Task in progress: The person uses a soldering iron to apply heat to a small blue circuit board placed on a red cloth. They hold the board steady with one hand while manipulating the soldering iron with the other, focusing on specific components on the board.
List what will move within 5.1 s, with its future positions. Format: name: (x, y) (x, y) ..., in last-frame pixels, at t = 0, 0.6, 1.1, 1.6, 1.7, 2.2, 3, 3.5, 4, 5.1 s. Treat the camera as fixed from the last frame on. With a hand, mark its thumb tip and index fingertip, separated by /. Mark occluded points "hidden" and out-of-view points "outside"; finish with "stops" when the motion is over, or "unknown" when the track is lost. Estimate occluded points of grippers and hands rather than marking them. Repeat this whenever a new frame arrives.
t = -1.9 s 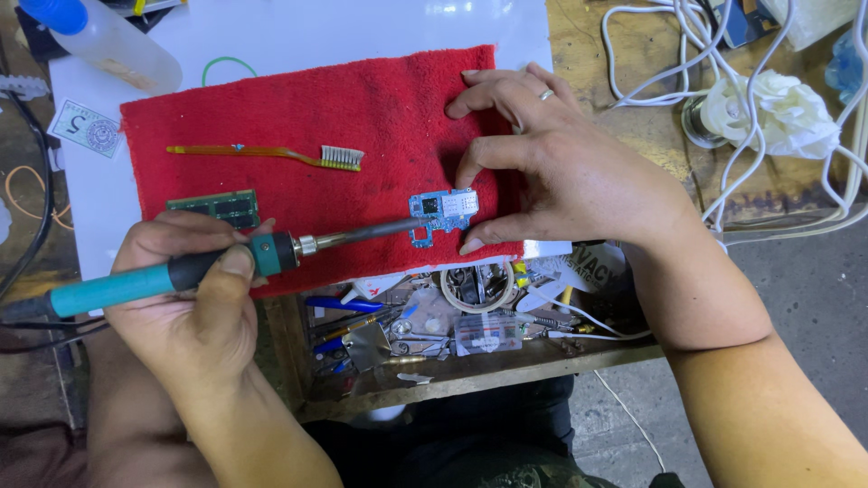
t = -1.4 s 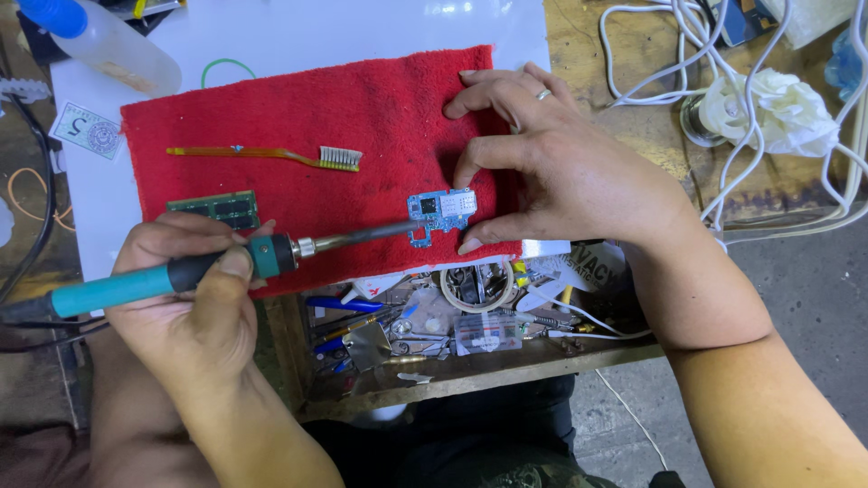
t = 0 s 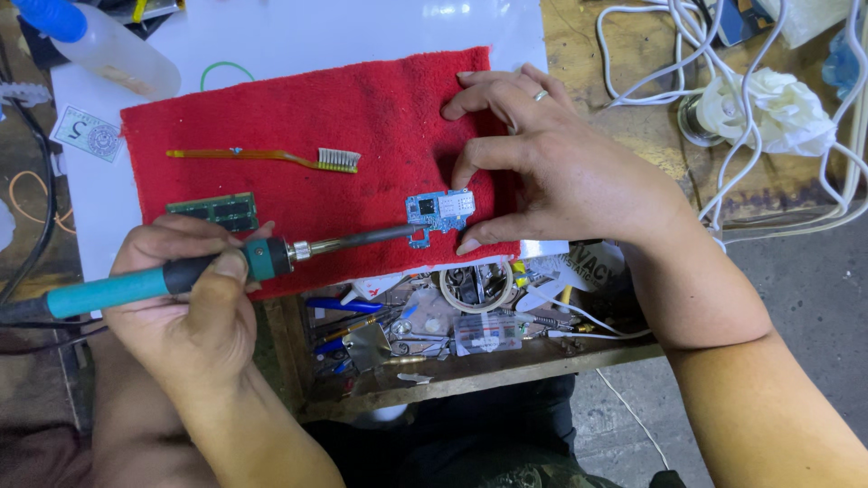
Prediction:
left hand: (225, 255)/(203, 254) (231, 255)/(208, 252) (232, 254)/(204, 248) (232, 254)/(209, 254) (230, 255)/(204, 251) (233, 254)/(207, 249) (236, 252)/(212, 249) (238, 246)/(220, 247) stops

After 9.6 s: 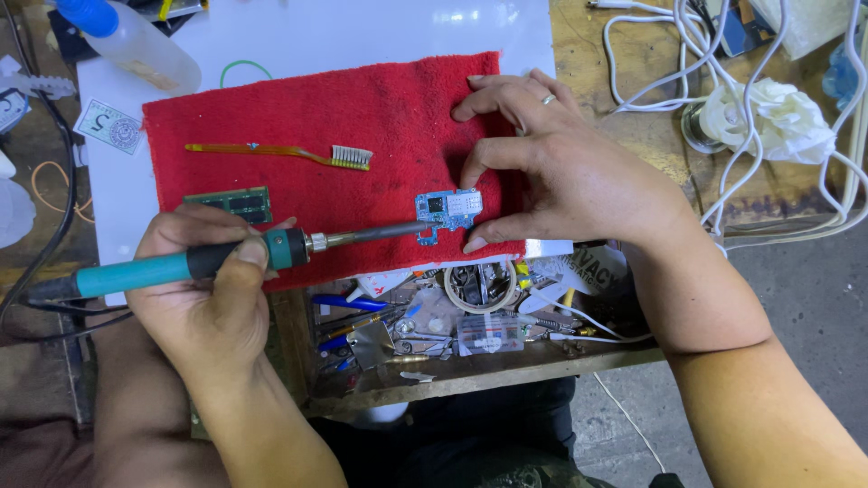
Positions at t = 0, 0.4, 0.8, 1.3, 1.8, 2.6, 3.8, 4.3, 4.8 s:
small yellow flux lump: hidden hidden hidden hidden hidden (495, 142) (507, 129) (503, 137) (526, 118)
left hand: (256, 243)/(231, 248) (257, 243)/(234, 249) (255, 241)/(230, 247) (257, 243)/(231, 247) (259, 240)/(237, 246) (247, 246)/(227, 245) (261, 242)/(240, 239) (266, 239)/(245, 235) (254, 235)/(239, 230)
right hand: (481, 246)/(478, 190) (483, 245)/(477, 190) (484, 245)/(478, 190) (482, 247)/(478, 191) (483, 245)/(477, 190) (564, 138)/(586, 105) (528, 137)/(530, 125) (526, 150)/(519, 136) (548, 118)/(535, 114)

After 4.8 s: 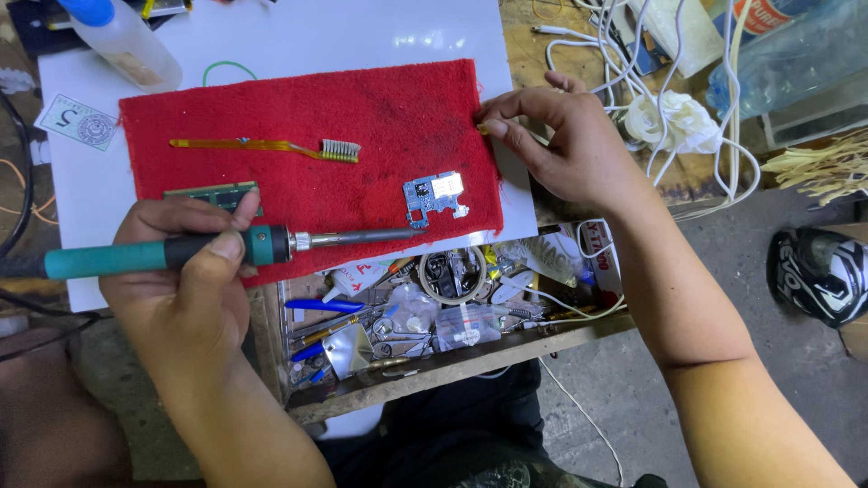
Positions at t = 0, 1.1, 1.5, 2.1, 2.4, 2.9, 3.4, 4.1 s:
teal-handled soldering iron: (259, 245) (257, 243) (269, 239) (276, 234) (277, 233) (264, 237) (261, 242) (251, 247)
small yellow flux lump: (483, 127) (426, 210) (422, 209) (419, 206) (418, 205) (431, 164) (443, 125) (474, 110)
left hand: (228, 235)/(212, 229) (231, 234)/(208, 233) (244, 231)/(220, 231) (254, 226)/(228, 230) (254, 225)/(230, 229) (237, 223)/(215, 224) (234, 232)/(206, 227) (227, 239)/(199, 236)
right hand: (500, 130)/(488, 128) (445, 219)/(439, 206) (444, 219)/(435, 202) (441, 212)/(430, 196) (442, 211)/(432, 194) (460, 129)/(462, 112) (450, 185)/(448, 151) (484, 114)/(483, 96)

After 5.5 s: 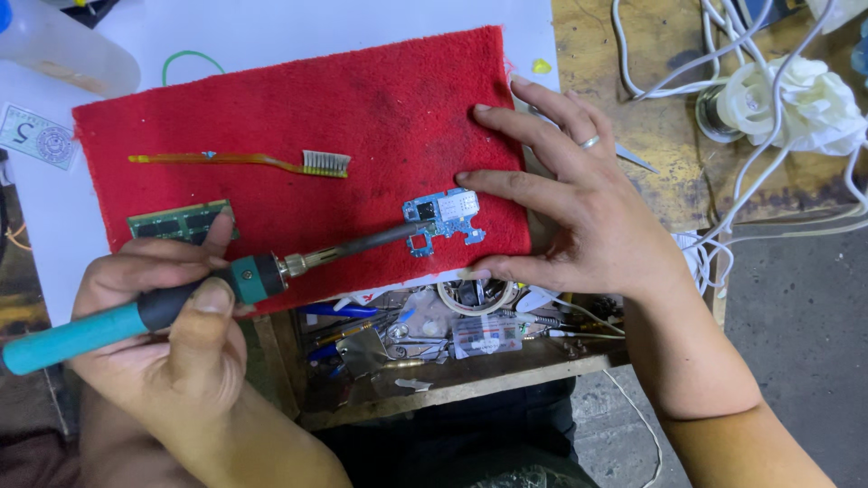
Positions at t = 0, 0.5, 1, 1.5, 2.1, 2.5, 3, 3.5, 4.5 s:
right hand: (479, 281)/(469, 185) (485, 249)/(469, 191) (482, 254)/(471, 190) (485, 253)/(472, 190) (483, 257)/(470, 194) (481, 256)/(468, 193) (482, 258)/(468, 196) (480, 258)/(470, 195) (489, 253)/(475, 189)

